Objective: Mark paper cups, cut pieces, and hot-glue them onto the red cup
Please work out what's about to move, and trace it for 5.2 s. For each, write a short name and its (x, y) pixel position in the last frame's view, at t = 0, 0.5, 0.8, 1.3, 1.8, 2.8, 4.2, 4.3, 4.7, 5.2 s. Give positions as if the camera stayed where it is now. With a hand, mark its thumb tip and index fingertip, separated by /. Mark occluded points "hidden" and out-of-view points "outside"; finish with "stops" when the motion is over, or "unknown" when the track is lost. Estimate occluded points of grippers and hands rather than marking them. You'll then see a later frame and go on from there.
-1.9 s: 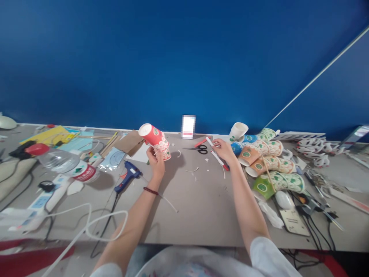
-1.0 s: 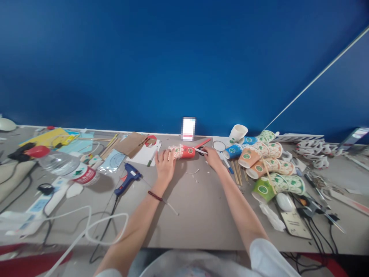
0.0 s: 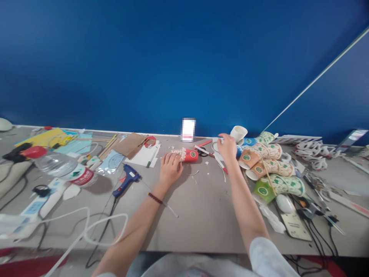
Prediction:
white paper cup with green logo: (238, 134) (235, 133) (235, 132) (239, 119) (189, 161) (189, 167) (187, 163) (184, 162) stops
black-handled scissors: (202, 154) (202, 154) (202, 154) (202, 154) (202, 154) (202, 154) (218, 148) (214, 142) (199, 160) (200, 161)
left hand: (180, 163)/(182, 156) (180, 163)/(184, 157) (180, 163)/(183, 158) (179, 164)/(182, 158) (178, 165)/(179, 155) (190, 168)/(185, 155) (186, 163)/(182, 155) (184, 163)/(179, 154) (180, 162)/(174, 152) (181, 162)/(176, 153)
right hand: (220, 139)/(218, 136) (240, 134)/(240, 132) (240, 134)/(239, 132) (241, 122)/(240, 122) (199, 156)/(196, 159) (211, 155)/(206, 152) (222, 154)/(223, 152) (217, 150)/(219, 148) (198, 166)/(204, 159) (201, 167)/(205, 163)

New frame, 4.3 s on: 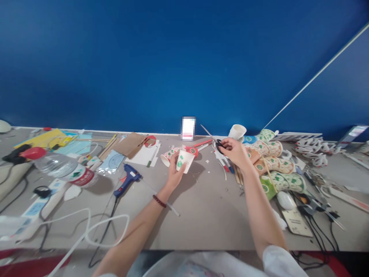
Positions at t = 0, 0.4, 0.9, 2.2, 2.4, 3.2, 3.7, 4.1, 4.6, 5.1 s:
black-handled scissors: (215, 141) (200, 159) (201, 160) (203, 162) (203, 162) (206, 163) stops
right hand: (218, 148)/(220, 146) (199, 165)/(205, 158) (202, 166)/(206, 162) (207, 168)/(214, 169) (207, 168)/(213, 170) (211, 168)/(217, 170) stops

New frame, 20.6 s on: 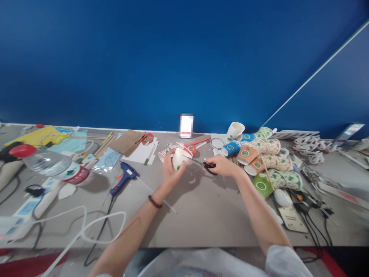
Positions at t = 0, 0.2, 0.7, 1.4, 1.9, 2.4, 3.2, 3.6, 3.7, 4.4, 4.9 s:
left hand: (184, 162)/(176, 150) (183, 161)/(176, 149) (184, 162)/(178, 151) (185, 163)/(179, 151) (185, 163)/(177, 150) (185, 161)/(183, 154) (188, 164)/(181, 152) (188, 164)/(180, 152) (188, 164)/(180, 152) (188, 164)/(178, 149) (185, 162)/(177, 150)

